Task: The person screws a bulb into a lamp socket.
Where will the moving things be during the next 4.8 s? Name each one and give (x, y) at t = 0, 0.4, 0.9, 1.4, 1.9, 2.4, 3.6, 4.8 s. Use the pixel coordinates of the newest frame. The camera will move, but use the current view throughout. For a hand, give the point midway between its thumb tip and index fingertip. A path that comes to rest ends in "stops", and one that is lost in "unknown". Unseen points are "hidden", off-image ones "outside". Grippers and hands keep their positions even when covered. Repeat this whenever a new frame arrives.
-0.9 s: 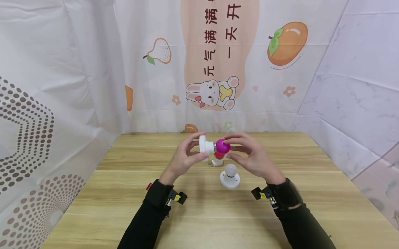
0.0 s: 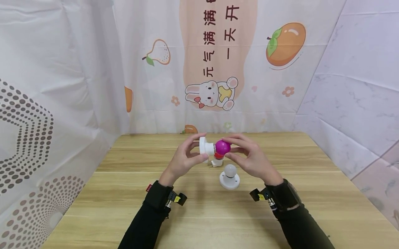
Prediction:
magenta light bulb: (222, 147) (222, 147) (222, 148) (222, 148) (222, 148) (222, 149) (223, 150) (218, 139)
right hand: (227, 149) (226, 147) (226, 146) (226, 146) (226, 153) (225, 153) (226, 153) (215, 157)

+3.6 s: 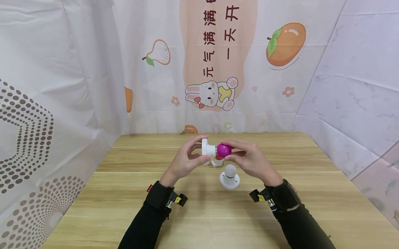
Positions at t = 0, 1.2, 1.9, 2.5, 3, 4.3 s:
magenta light bulb: (223, 150) (218, 139) (211, 136) (204, 139) (191, 147) (189, 163)
white lamp socket: (207, 149) (203, 146) (206, 149) (201, 152) (191, 158) (189, 173)
left hand: (213, 148) (207, 144) (207, 150) (203, 153) (194, 159) (193, 177)
right hand: (226, 153) (215, 158) (214, 154) (209, 155) (196, 161) (200, 180)

